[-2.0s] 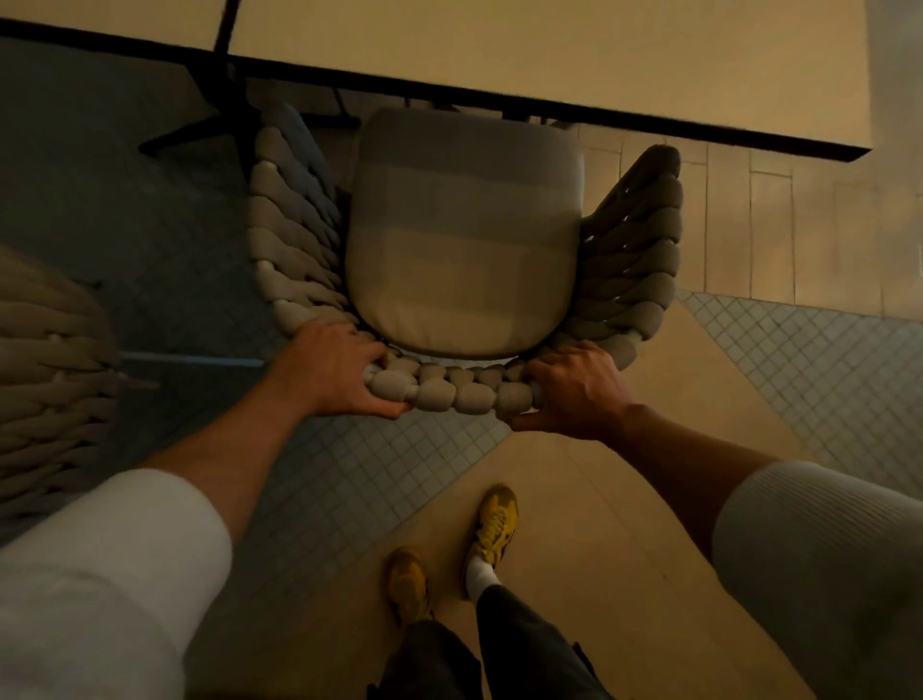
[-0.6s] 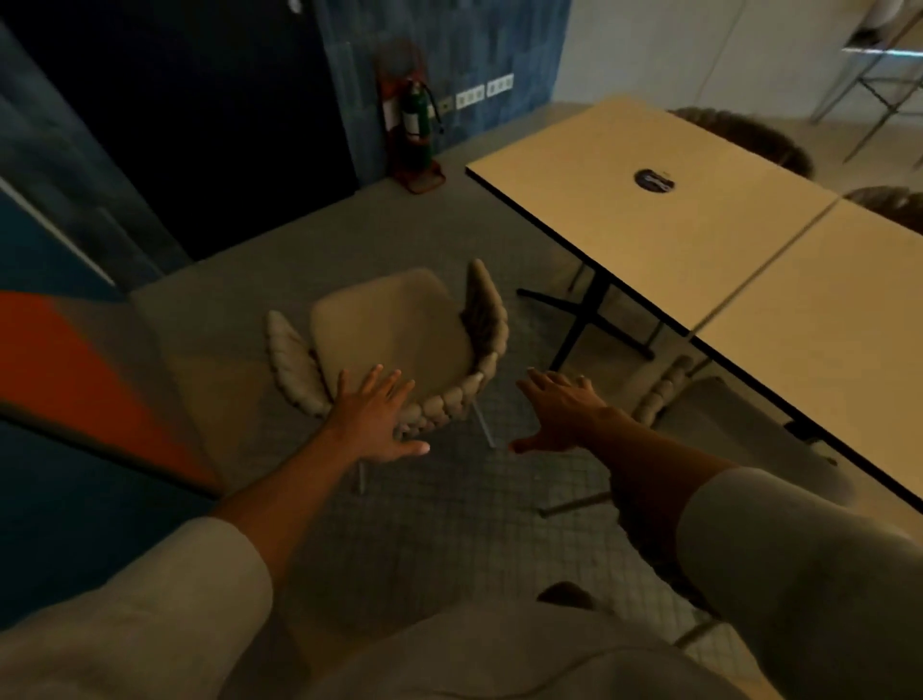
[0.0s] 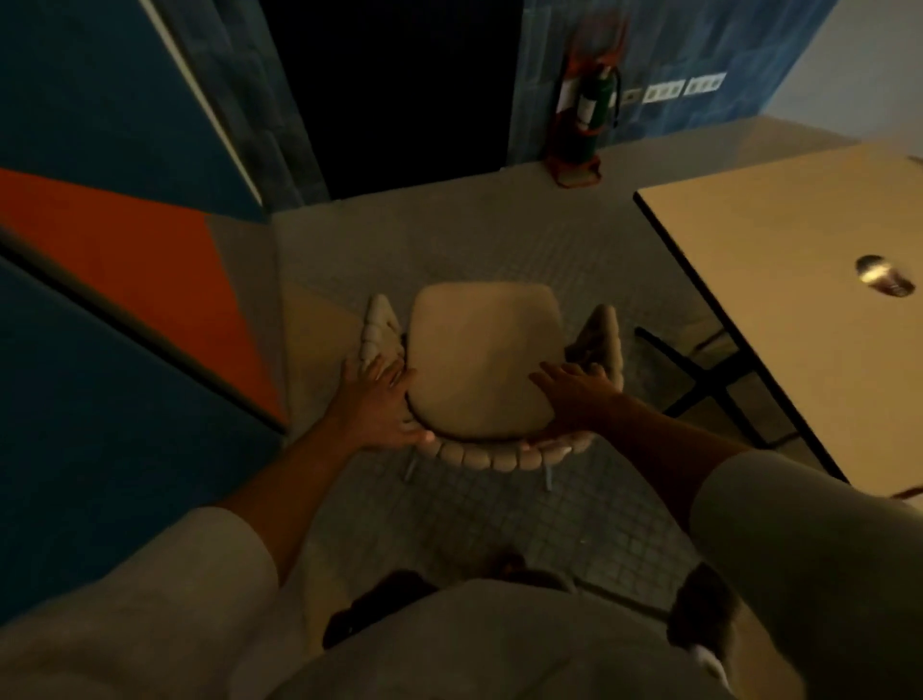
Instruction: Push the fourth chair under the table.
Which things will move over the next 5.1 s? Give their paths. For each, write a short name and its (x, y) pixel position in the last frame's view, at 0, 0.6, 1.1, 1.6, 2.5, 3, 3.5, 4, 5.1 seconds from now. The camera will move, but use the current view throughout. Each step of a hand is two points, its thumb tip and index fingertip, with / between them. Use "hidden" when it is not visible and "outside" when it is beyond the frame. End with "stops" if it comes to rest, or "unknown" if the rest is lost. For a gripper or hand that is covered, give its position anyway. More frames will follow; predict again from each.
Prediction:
beige woven armchair: (487, 369) (490, 381) (485, 387) (479, 383) (459, 373) (457, 370) (453, 378) (446, 382) (506, 445)
left hand: (434, 432)/(413, 362) (433, 454)/(440, 405) (413, 454)/(433, 439) (403, 449)/(431, 431) (338, 349)/(363, 349) (324, 347)/(354, 347) (347, 275)/(329, 273) (346, 277)/(336, 266) (455, 292)/(459, 265)
right hand: (516, 445)/(529, 370) (485, 451)/(514, 408) (518, 473)/(525, 440) (515, 476)/(513, 442) (392, 412)/(414, 397) (395, 380)/(423, 392) (492, 358)/(537, 371) (493, 374)/(522, 391) (488, 484)/(508, 528)

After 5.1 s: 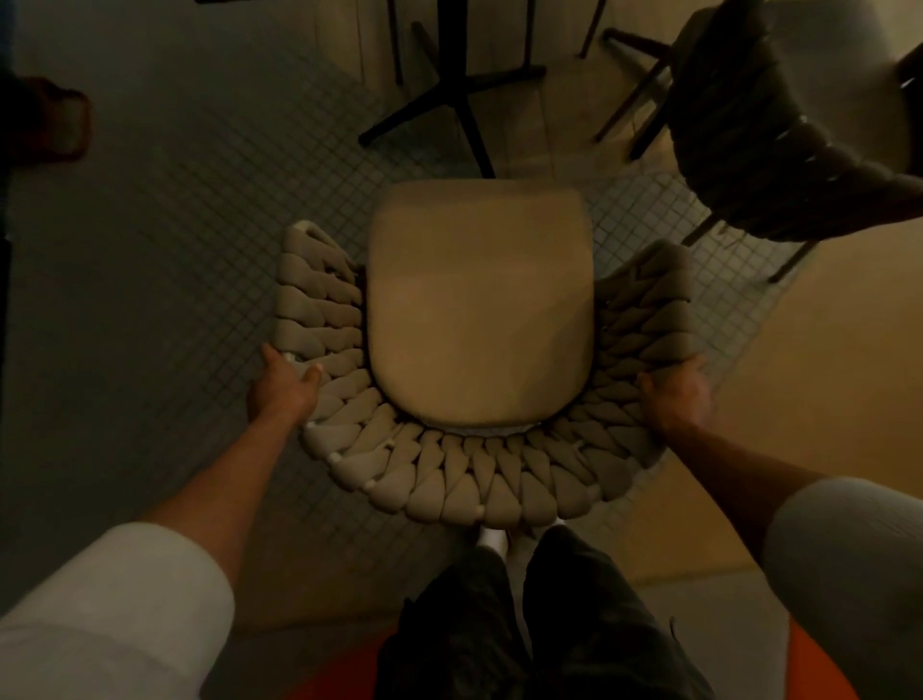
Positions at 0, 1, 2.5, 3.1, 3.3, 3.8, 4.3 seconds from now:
beige woven armchair: (480, 339) (481, 346) (491, 328) (507, 290) (508, 282) (514, 258) (518, 207)
left hand: (318, 366)/(260, 348) (486, 535)/(447, 475) (465, 499)/(457, 446) (486, 453)/(465, 405) (487, 447)/(464, 403) (498, 421)/(473, 381) (512, 365)/(484, 334)
right hand: (641, 376)/(700, 362) (493, 542)/(522, 490) (507, 505)/(528, 455) (521, 458)/(541, 419) (525, 454)/(542, 411) (539, 423)/(554, 384) (553, 361)/(564, 328)

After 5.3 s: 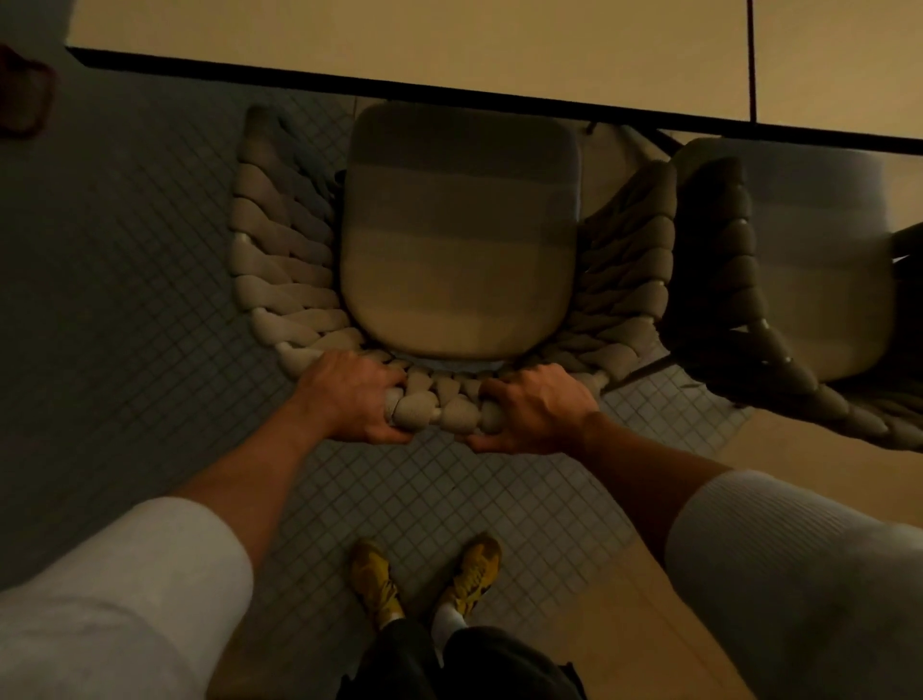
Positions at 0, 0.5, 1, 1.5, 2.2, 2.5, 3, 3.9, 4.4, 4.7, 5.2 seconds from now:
beige woven armchair: (457, 263) (458, 237) (444, 228) (439, 232) (446, 242) (445, 243) (433, 254) (415, 265) (408, 260) (407, 266) (409, 257)
left hand: (420, 430)/(409, 383) (421, 400)/(404, 359) (422, 402)/(404, 358) (437, 384)/(398, 362) (280, 249)/(255, 279) (286, 255)/(255, 265) (271, 282)/(235, 294) (238, 300)/(210, 303) (231, 282)/(202, 291) (232, 293)/(202, 301) (238, 276)/(196, 289)
right hand: (464, 433)/(488, 394) (464, 404)/(490, 368) (459, 403)/(488, 366) (466, 363)/(493, 369) (622, 275)/(653, 285) (625, 279)/(656, 288) (616, 282)/(644, 287) (594, 312)/(625, 311) (585, 307)/(611, 313) (584, 312)/(610, 318) (583, 299)/(612, 303)

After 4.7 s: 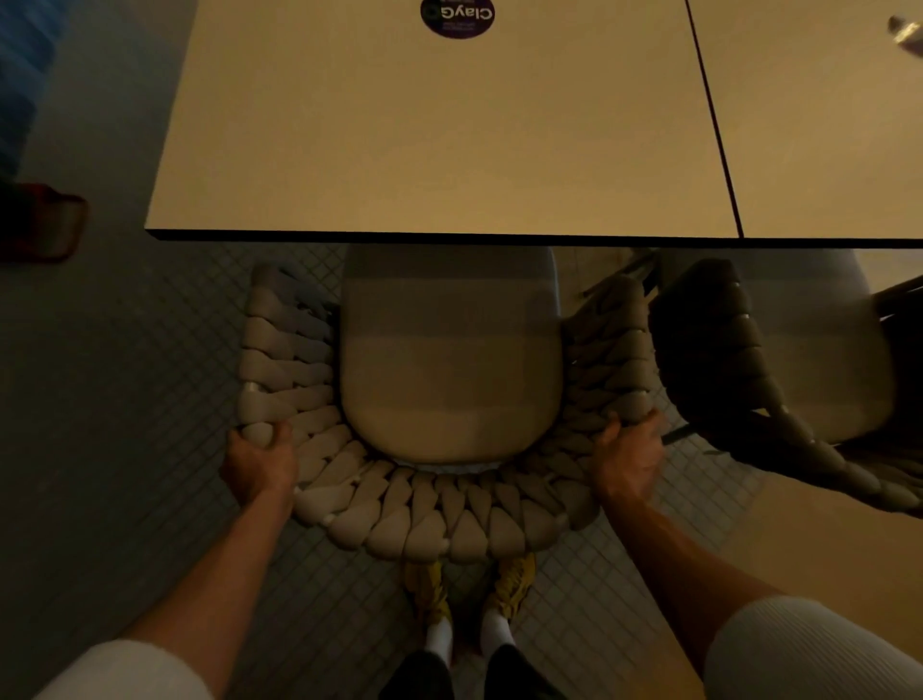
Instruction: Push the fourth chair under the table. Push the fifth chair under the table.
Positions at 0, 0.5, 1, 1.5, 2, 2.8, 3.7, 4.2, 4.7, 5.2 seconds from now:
left hand: (286, 424)/(257, 432) (292, 407)/(251, 421) (294, 419)/(262, 420) (296, 434)/(261, 438) (295, 434)/(262, 432) (300, 429)/(248, 440) (328, 442)/(258, 442) (481, 498)/(430, 458) (754, 553)/(681, 507) (862, 481)/(780, 455)
right hand: (617, 414)/(641, 416) (615, 401)/(641, 402) (615, 409)/(637, 413) (619, 417)/(639, 424) (619, 419)/(641, 423) (612, 409)/(650, 415) (582, 434)/(663, 425) (666, 524)/(739, 508) outside outside

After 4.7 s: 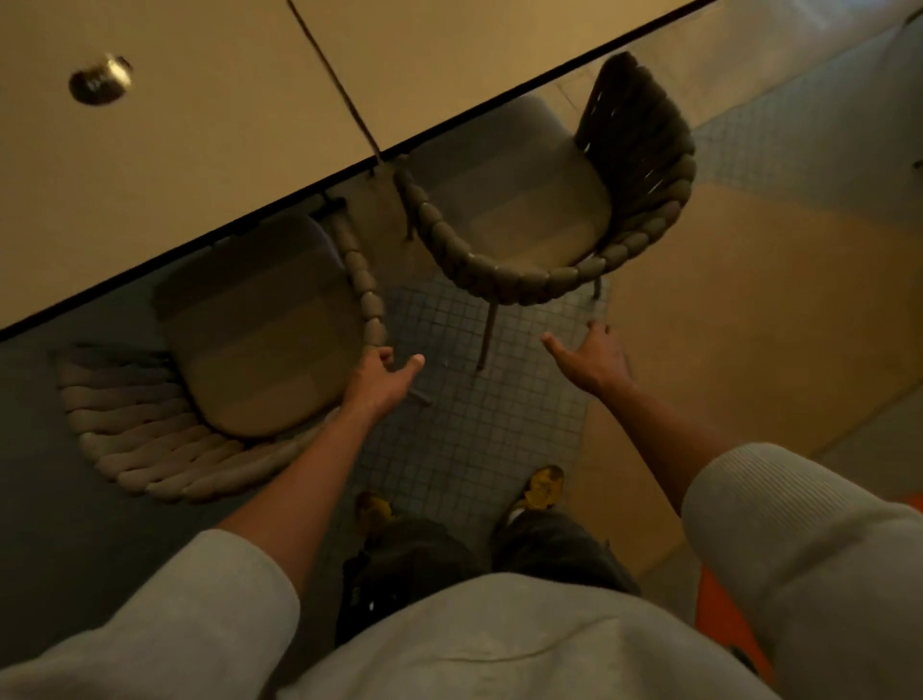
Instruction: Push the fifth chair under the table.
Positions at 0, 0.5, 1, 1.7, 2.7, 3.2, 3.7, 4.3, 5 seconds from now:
beige woven armchair: (534, 195) (534, 195) (533, 205) (539, 216) (559, 215) stops
left hand: (421, 356)/(391, 353) (487, 279)/(454, 288) (489, 227)/(450, 248) (488, 242)/(439, 236) (498, 243)/(455, 236) (493, 253)/(457, 257) stops
right hand: (543, 331)/(594, 320) (620, 229)/(657, 223) (633, 147)/(669, 132) (658, 135)/(676, 122) (679, 145)/(698, 132) stops

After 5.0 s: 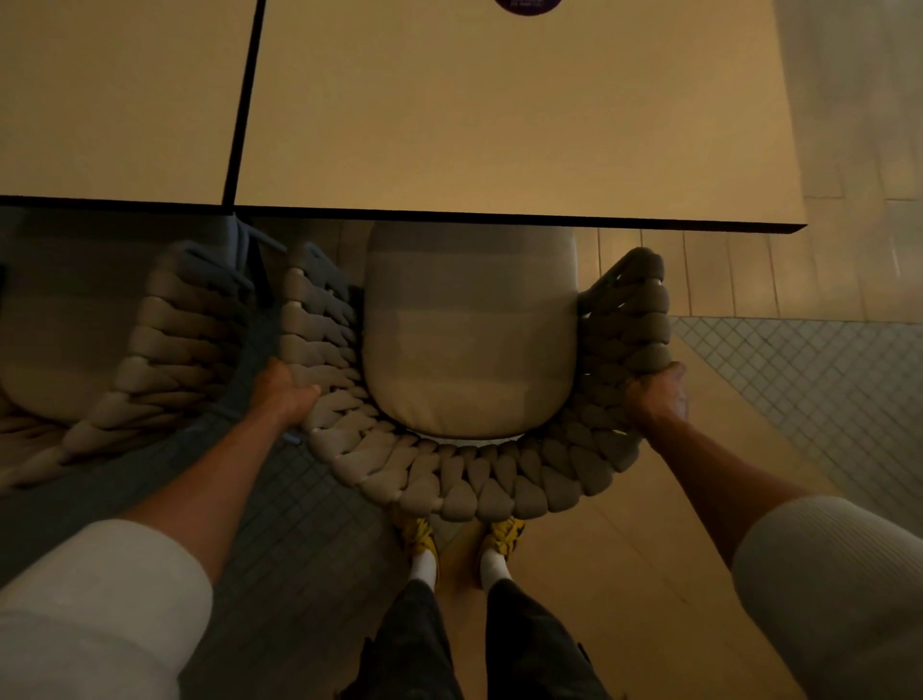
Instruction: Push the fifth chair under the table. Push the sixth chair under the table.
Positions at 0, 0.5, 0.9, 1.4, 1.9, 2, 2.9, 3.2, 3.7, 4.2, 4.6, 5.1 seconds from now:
beige woven armchair: (472, 361) (470, 361) (469, 361) (470, 360) (473, 334) (473, 334) (473, 334) (473, 334) hidden hidden hidden hidden
left hand: (321, 388)/(288, 368) (315, 352)/(288, 374) (306, 351)/(288, 376) (315, 369)/(277, 367) (353, 431)/(331, 369) (381, 437)/(365, 362) (845, 386)/(778, 321) outside/(861, 222) outside outside outside outside
right hand: (632, 381)/(662, 375) (636, 367)/(655, 385) (635, 364)/(651, 384) (627, 368)/(659, 382) (581, 414)/(642, 375) (574, 431)/(628, 377) outside outside outside outside outside outside

